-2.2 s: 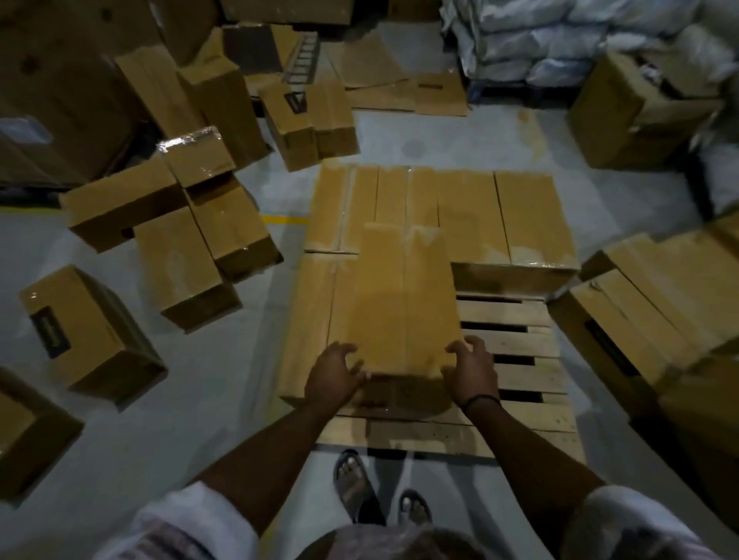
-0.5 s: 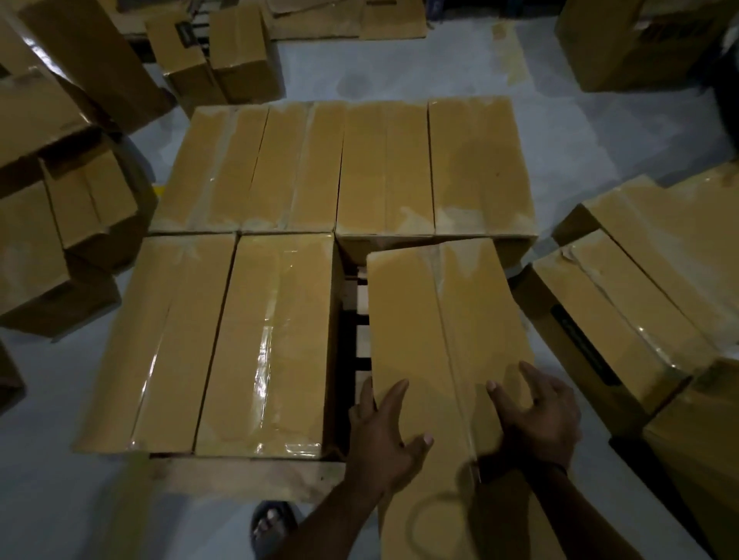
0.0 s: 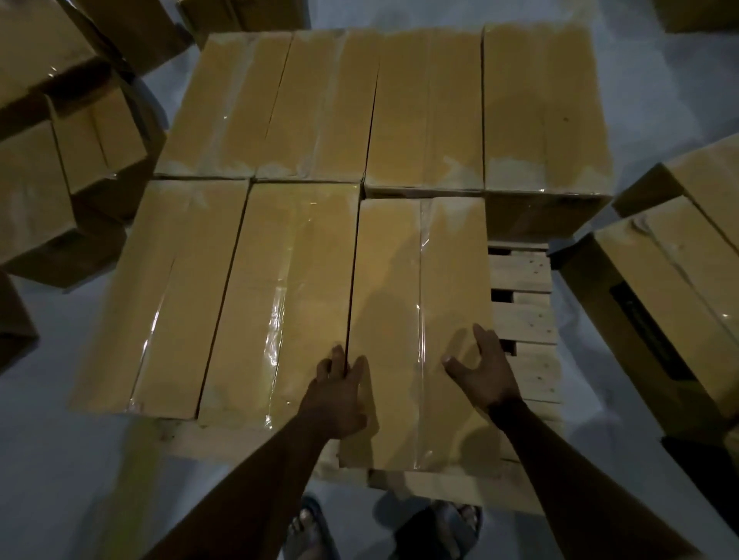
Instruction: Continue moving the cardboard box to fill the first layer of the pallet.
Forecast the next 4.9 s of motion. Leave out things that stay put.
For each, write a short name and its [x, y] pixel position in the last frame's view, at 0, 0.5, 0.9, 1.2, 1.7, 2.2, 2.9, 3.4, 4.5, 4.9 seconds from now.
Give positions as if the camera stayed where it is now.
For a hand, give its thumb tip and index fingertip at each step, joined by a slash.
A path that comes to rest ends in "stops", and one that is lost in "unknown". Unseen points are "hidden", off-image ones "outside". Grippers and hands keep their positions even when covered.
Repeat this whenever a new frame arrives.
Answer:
clear-taped brown cardboard box: [421, 329] [428, 324] [431, 316] [425, 312] [421, 313] [422, 313] [428, 308] [414, 322] stops
left hand: [368, 419]/[361, 351] [346, 466]/[357, 391] [340, 454]/[340, 383] [324, 458]/[332, 393] [313, 464]/[325, 398] [311, 445]/[323, 391] [293, 463]/[309, 407] [353, 457]/[360, 414] outside outside
right hand: [441, 357]/[477, 328] [424, 474]/[460, 401] [422, 465]/[467, 394] [417, 462]/[459, 392] [450, 382]/[476, 382] [367, 453]/[403, 401] [374, 469]/[385, 410] [401, 473]/[431, 419] outside outside

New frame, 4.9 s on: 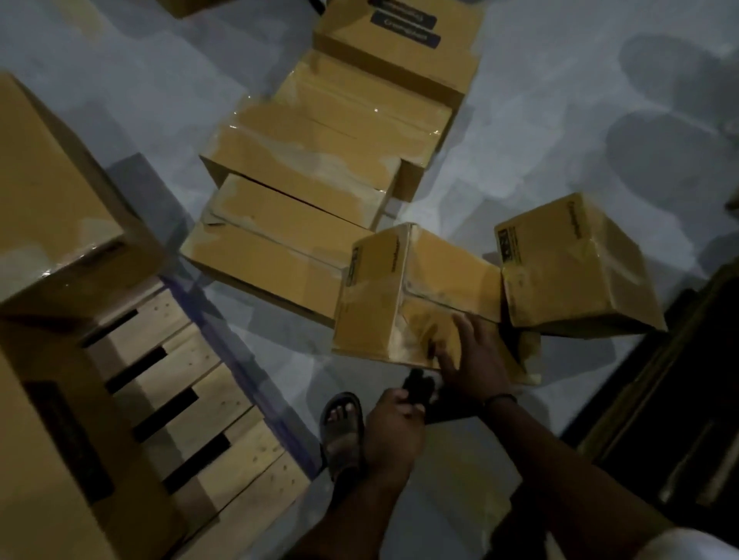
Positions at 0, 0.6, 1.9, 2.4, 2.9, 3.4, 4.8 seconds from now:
clear-taped brown cardboard box: [421, 300] [403, 306] [297, 283] [184, 414] [153, 387] [141, 391] [134, 376]
left hand: [422, 402]/[412, 393] [428, 352]/[400, 369] [310, 315]/[223, 316] [191, 475]/[82, 493] [155, 470]/[79, 455] outside/[106, 500] [229, 436]/[168, 419]
right hand: [439, 345]/[456, 311] [439, 289]/[466, 245] [316, 313]/[317, 263] [200, 452]/[203, 397] [182, 418]/[182, 367] [247, 490]/[217, 427] [256, 378]/[271, 366]

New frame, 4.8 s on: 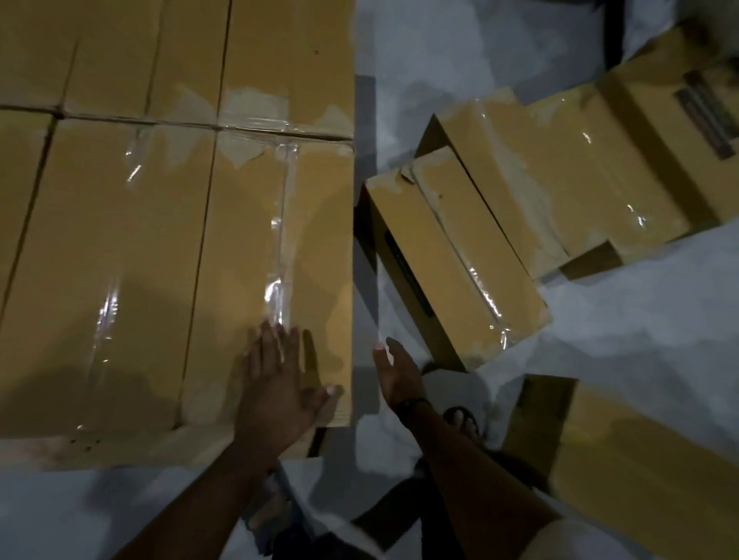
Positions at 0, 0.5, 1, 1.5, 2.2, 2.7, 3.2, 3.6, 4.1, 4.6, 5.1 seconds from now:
clear-taped brown cardboard box: [453, 256] [451, 251] [440, 256] [420, 277] [538, 314] outside hidden hidden hidden outside outside
left hand: [342, 381]/[299, 322] [470, 338]/[442, 310] [461, 327]/[425, 303] [418, 306]/[383, 273] [621, 334]/[481, 249] unknown
right hand: [379, 344]/[388, 340] [514, 307]/[527, 299] [500, 335]/[513, 313] [453, 300]/[472, 270] [608, 296]/[604, 251] unknown

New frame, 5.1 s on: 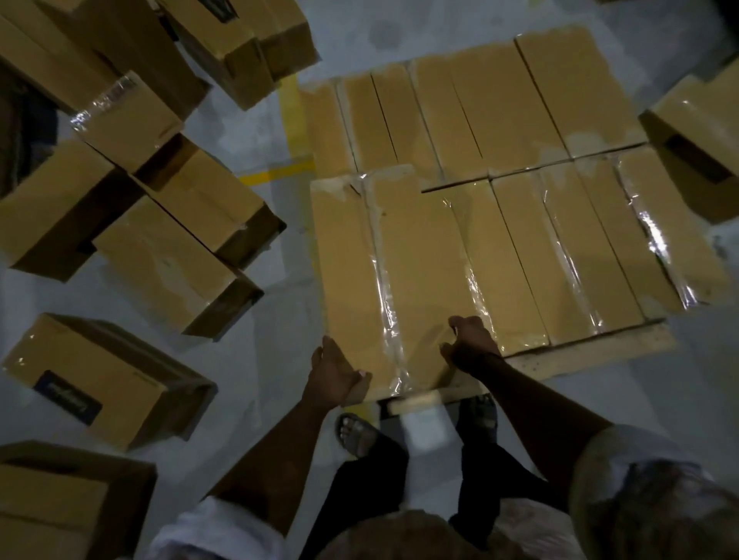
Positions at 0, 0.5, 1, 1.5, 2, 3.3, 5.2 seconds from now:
clear-taped brown cardboard box: [383, 283] [391, 290] [396, 287] [393, 288] [395, 287] [372, 258] [395, 280]
left hand: [366, 377]/[324, 341] [362, 385]/[350, 375] [359, 379]/[355, 369] [361, 386]/[356, 381] [365, 371]/[346, 360] [322, 263]/[322, 257] [368, 390]/[364, 385]
right hand: [441, 347]/[451, 323] [440, 381]/[441, 333] [454, 370]/[450, 323] [450, 375]/[447, 328] [443, 346]/[448, 310] [324, 215]/[322, 178] [445, 382]/[452, 340]

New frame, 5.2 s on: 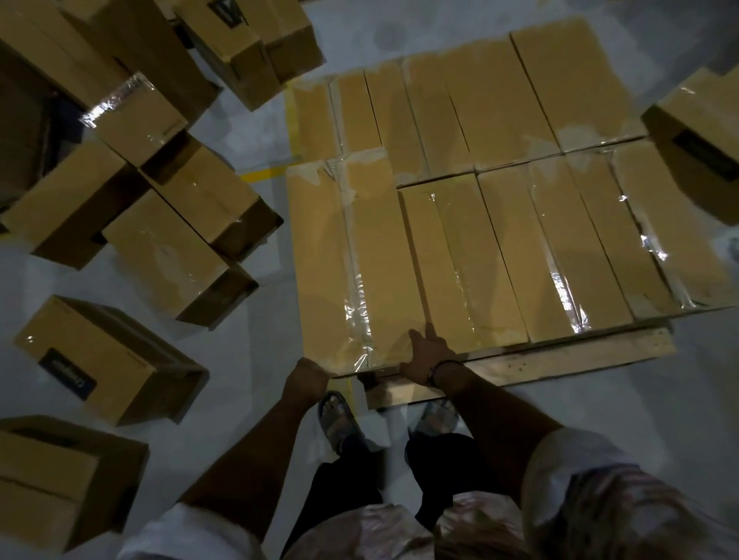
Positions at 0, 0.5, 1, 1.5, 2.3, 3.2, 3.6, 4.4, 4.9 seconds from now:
clear-taped brown cardboard box: [352, 263] [351, 251] [348, 254] [343, 254] [475, 246] stops
left hand: [322, 372]/[320, 368] [359, 369]/[353, 332] [358, 344]/[350, 313] [346, 359]/[350, 323] [303, 361]/[310, 326] outside outside outside outside
right hand: [397, 367]/[412, 327] [378, 372]/[364, 331] [362, 303]/[348, 270] [358, 295]/[343, 262] [360, 363]/[362, 327] outside outside outside outside

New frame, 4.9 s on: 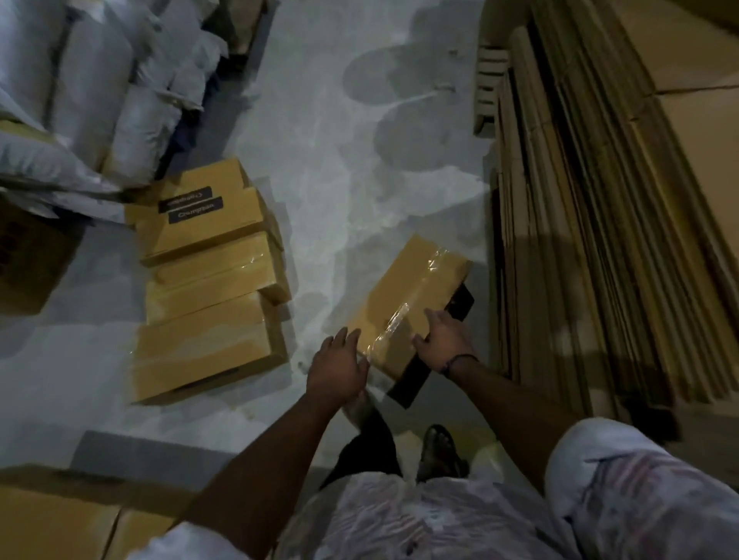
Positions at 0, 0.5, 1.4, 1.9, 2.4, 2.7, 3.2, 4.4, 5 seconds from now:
yellow-taped brown cardboard box: [410, 306] [410, 306] [416, 291] [368, 244] [251, 279] [194, 438] outside outside outside
left hand: [367, 350]/[356, 323] [362, 289]/[358, 275] [391, 278]/[385, 260] [343, 215]/[324, 198] [223, 286]/[154, 286] [160, 486]/[58, 538] outside outside outside
right hand: [412, 334]/[426, 312] [410, 282]/[421, 287] [400, 288]/[429, 280] [353, 214]/[379, 203] [227, 282]/[238, 237] [153, 480]/[130, 398] outside outside outside

